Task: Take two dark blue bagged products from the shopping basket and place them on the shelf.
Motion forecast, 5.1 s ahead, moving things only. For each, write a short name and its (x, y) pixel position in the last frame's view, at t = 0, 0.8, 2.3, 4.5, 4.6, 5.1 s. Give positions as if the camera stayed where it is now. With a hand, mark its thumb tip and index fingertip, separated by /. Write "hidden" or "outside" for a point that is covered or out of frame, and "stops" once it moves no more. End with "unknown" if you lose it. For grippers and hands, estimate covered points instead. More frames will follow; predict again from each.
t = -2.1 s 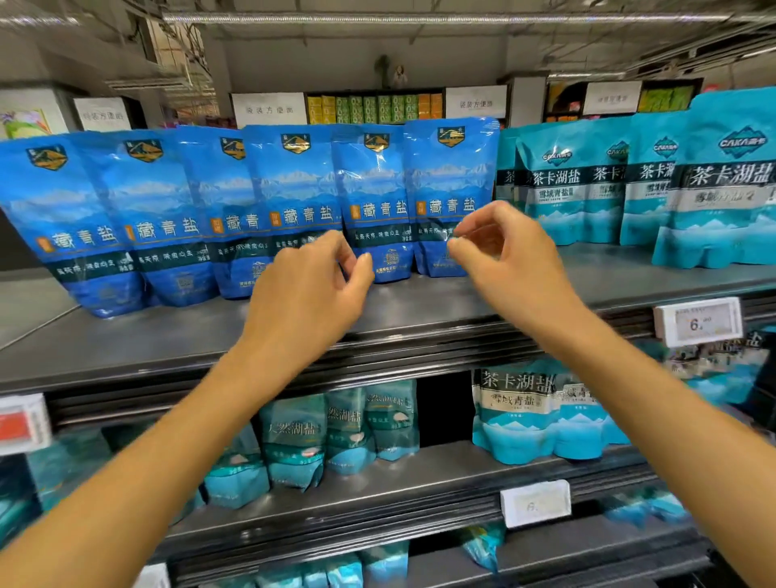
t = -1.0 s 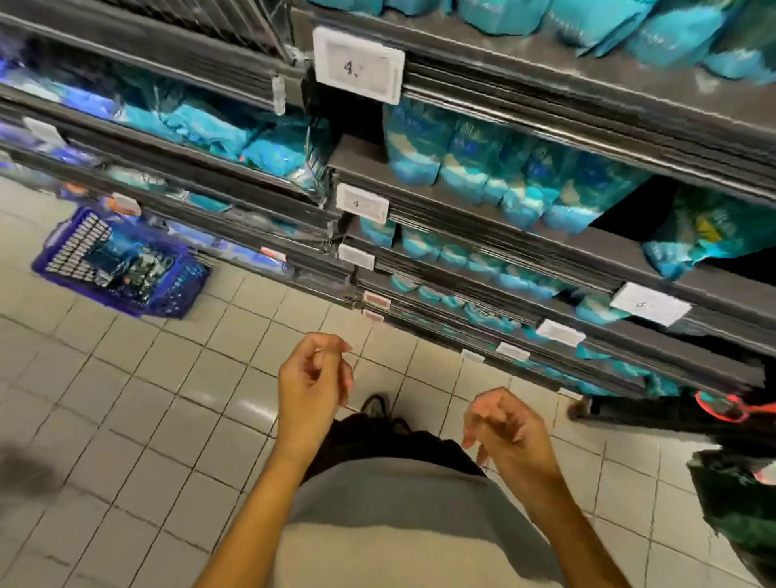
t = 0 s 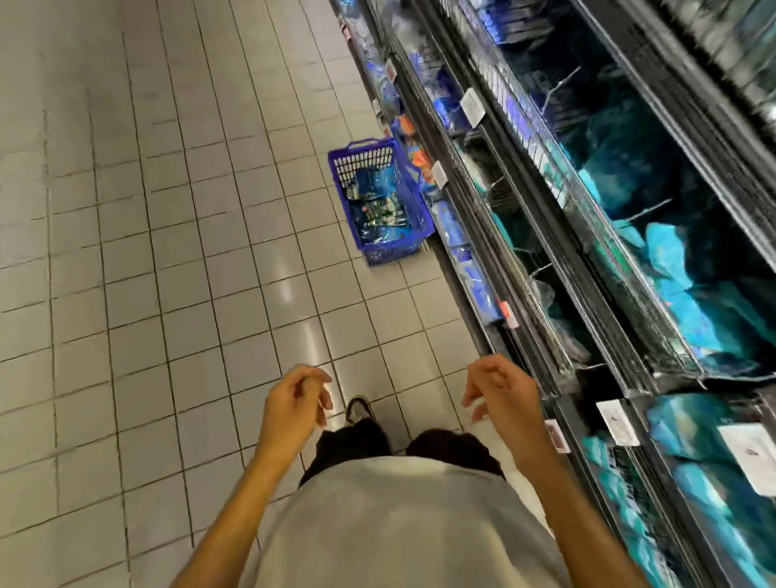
dark blue salt pouch: hidden hidden hidden (343, 4) (352, 4) outside
left hand: (312, 381)/(330, 384) (311, 198)/(326, 207) (377, 215)/(372, 208) outside outside outside
right hand: (469, 370)/(467, 380) (448, 202)/(450, 202) (388, 229)/(397, 215) (347, 9)/(341, 18) (353, 7)/(347, 20) outside

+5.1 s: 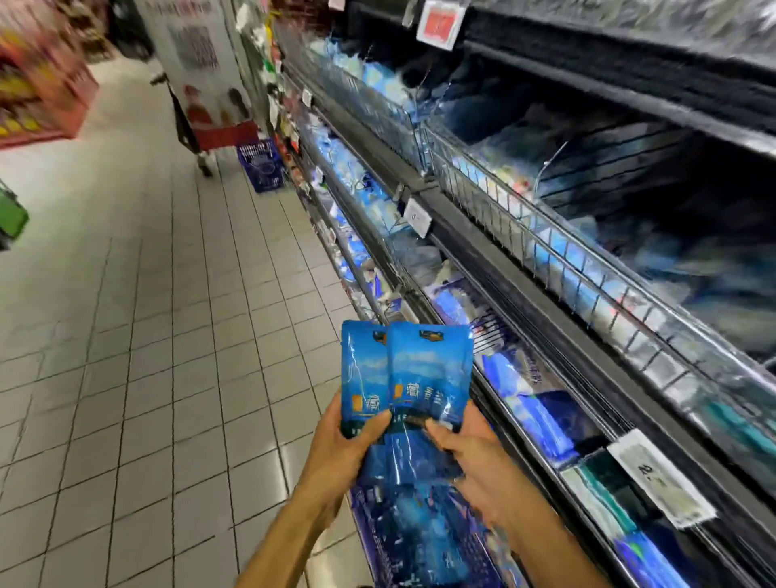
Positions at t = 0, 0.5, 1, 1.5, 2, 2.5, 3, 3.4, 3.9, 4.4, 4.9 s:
dark blue salt pouch: (364, 390) (430, 314) outside hidden hidden hidden hidden hidden hidden hidden hidden
dark blue salt pouch: (428, 398) (516, 356) outside hidden hidden hidden hidden hidden hidden hidden hidden
left hand: (393, 415)/(378, 388) (442, 339)/(444, 321) outside/(662, 577) unknown
right hand: (422, 430)/(424, 395) (512, 332)/(523, 312) outside unknown

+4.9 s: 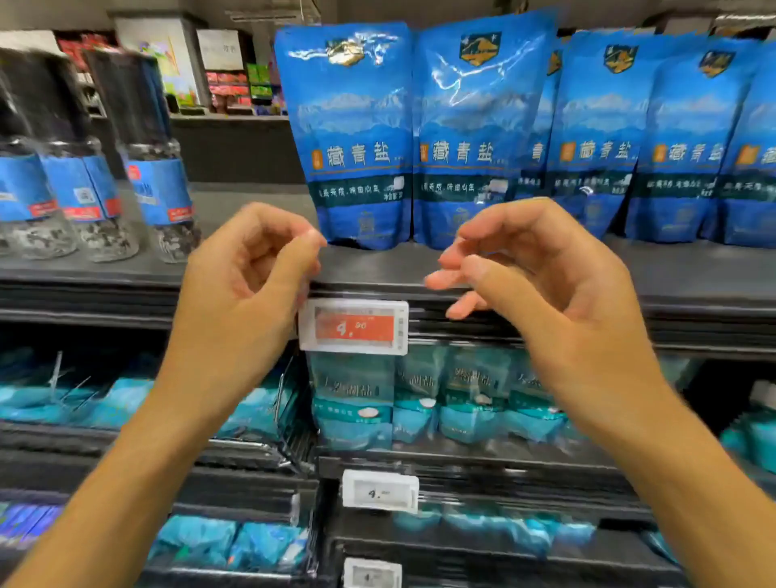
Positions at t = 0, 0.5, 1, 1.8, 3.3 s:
left hand: (316, 236)/(319, 250) outside outside outside outside
right hand: (459, 263)/(464, 245) outside outside outside outside

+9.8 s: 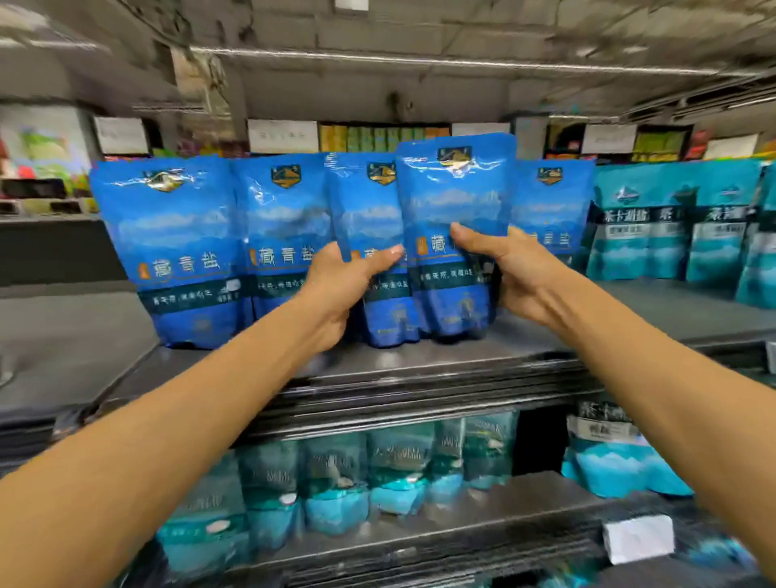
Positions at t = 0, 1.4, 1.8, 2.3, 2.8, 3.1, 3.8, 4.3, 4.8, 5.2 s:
dark blue salt pouch: (373, 246) (350, 245) (353, 250) (353, 250) hidden hidden hidden hidden hidden hidden
dark blue salt pouch: (453, 234) (424, 241) (426, 246) (426, 246) hidden hidden hidden hidden hidden hidden
left hand: (400, 259)/(395, 253) (367, 303)/(321, 326) (354, 285)/(328, 312) (251, 530)/(257, 575) outside outside unknown
right hand: (448, 236)/(438, 235) (422, 259)/(457, 280) (448, 267)/(476, 265) (351, 575)/(346, 578) outside outside unknown

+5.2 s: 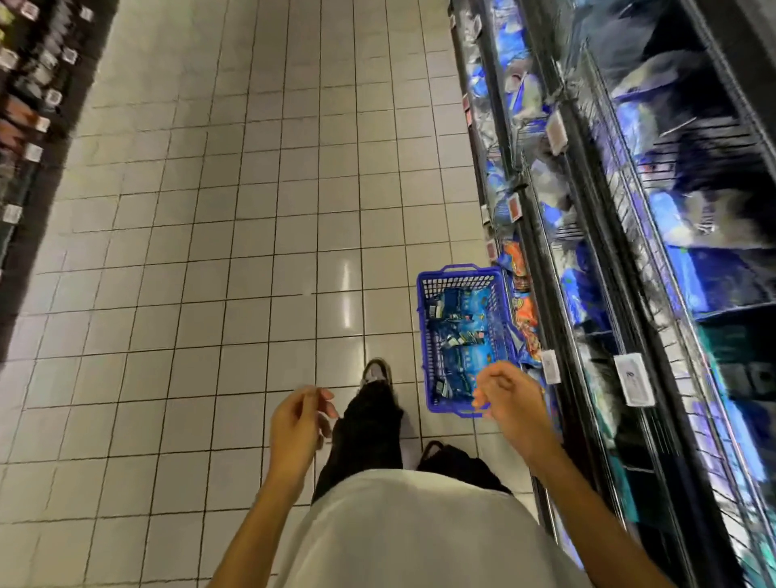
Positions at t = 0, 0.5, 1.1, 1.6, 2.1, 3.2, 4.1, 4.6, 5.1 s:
dark blue salt pouch: hidden hidden (470, 343) (470, 358) (467, 352) (445, 282) (570, 314) (608, 572) outside
dark blue salt pouch: hidden hidden (476, 368) (477, 373) (478, 378) (494, 333) (640, 454) outside outside
left hand: (312, 390)/(331, 400) (395, 305)/(399, 319) (458, 350)/(453, 350) (458, 367)/(455, 345) (458, 363)/(454, 361) (441, 313)/(444, 296) (564, 324)/(580, 320) outside outside
right hand: (481, 377)/(477, 385) (485, 355)/(480, 346) (464, 375)/(461, 377) unknown

